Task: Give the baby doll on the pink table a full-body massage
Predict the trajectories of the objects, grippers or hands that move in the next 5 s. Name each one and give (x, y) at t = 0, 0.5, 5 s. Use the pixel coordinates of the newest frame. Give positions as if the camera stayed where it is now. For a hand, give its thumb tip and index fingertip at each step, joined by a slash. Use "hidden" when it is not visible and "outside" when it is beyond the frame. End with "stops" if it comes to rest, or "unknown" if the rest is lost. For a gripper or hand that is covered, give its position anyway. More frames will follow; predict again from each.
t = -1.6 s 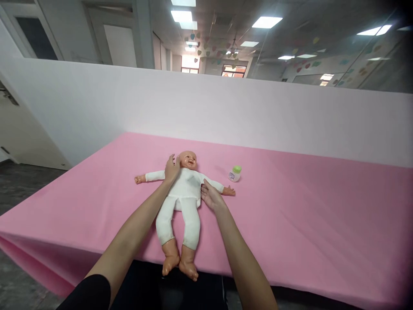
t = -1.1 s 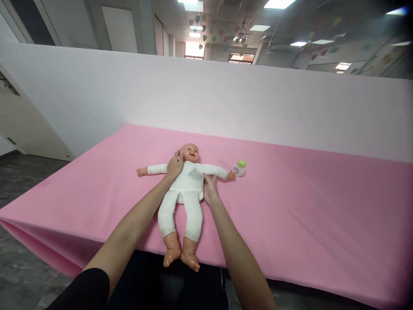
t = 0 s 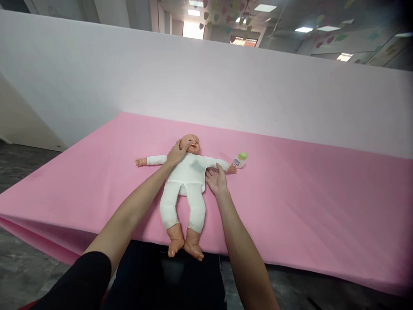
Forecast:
baby doll in white outfit: (187, 174) (189, 174) (199, 174)
right hand: (215, 164)/(212, 165) (201, 157)/(197, 159) (233, 144)/(216, 146)

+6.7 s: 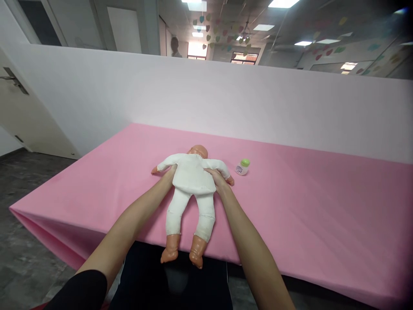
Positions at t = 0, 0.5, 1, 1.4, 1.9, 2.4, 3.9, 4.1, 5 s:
baby doll in white outfit: (193, 177) (192, 180) stops
left hand: (172, 161)/(183, 170) (182, 168)/(182, 174) (192, 167)/(194, 168) (186, 167)/(186, 171) (188, 164)/(187, 158) (189, 164)/(187, 162) (182, 168)/(182, 165) (198, 172)/(199, 170) (237, 157)/(244, 163)

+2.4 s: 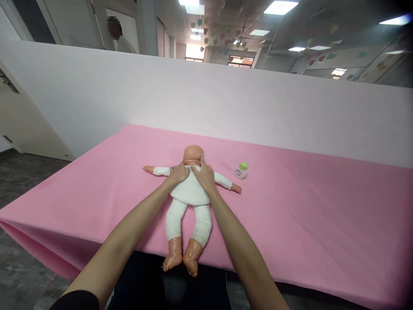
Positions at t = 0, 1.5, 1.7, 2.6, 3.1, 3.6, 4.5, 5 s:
left hand: (187, 167)/(185, 165) (180, 172)/(180, 168) (196, 176)/(197, 173) (235, 160)/(243, 166) unknown
right hand: (192, 165)/(201, 155) (237, 175)/(235, 175) (241, 173)/(240, 177) (245, 166)/(241, 164) (220, 173)/(222, 156) (208, 170)/(210, 154) (201, 171)/(197, 175) (198, 174)/(196, 173)

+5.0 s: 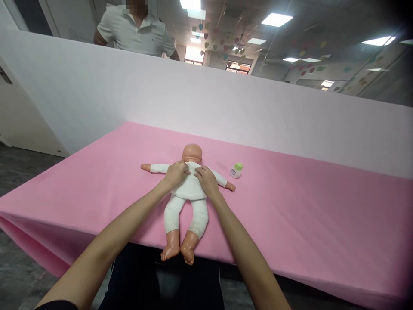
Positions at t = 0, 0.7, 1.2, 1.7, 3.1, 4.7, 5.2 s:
left hand: (188, 171)/(186, 173) (188, 173)/(186, 177) (185, 179)/(185, 182) (186, 177)/(184, 181) (183, 194)/(183, 198) (184, 169)/(185, 172) (185, 173)/(185, 177)
right hand: (196, 172)/(194, 172) (195, 175)/(194, 180) unknown

